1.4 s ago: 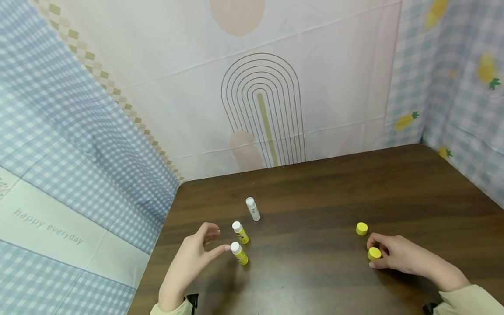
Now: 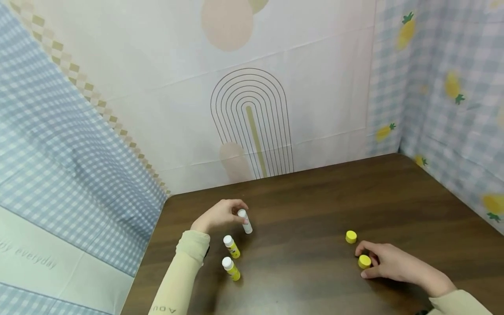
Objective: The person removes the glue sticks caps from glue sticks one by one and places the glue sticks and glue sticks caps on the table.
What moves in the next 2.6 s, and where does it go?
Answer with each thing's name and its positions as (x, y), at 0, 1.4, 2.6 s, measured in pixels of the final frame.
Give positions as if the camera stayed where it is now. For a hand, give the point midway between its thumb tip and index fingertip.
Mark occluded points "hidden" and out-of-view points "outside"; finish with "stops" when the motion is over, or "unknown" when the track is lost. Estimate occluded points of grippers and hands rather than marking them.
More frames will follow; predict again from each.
white glue stick: (246, 222) (220, 196) hidden
translucent glue stick cap: (243, 214) (222, 188) hidden
left hand: (249, 216) (226, 202) unknown

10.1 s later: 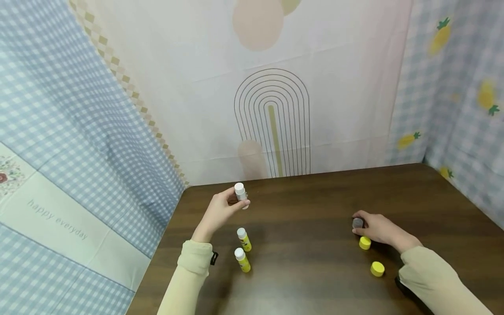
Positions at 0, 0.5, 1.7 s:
white glue stick: (242, 196) (247, 205) hidden
left hand: (250, 199) (254, 208) unknown

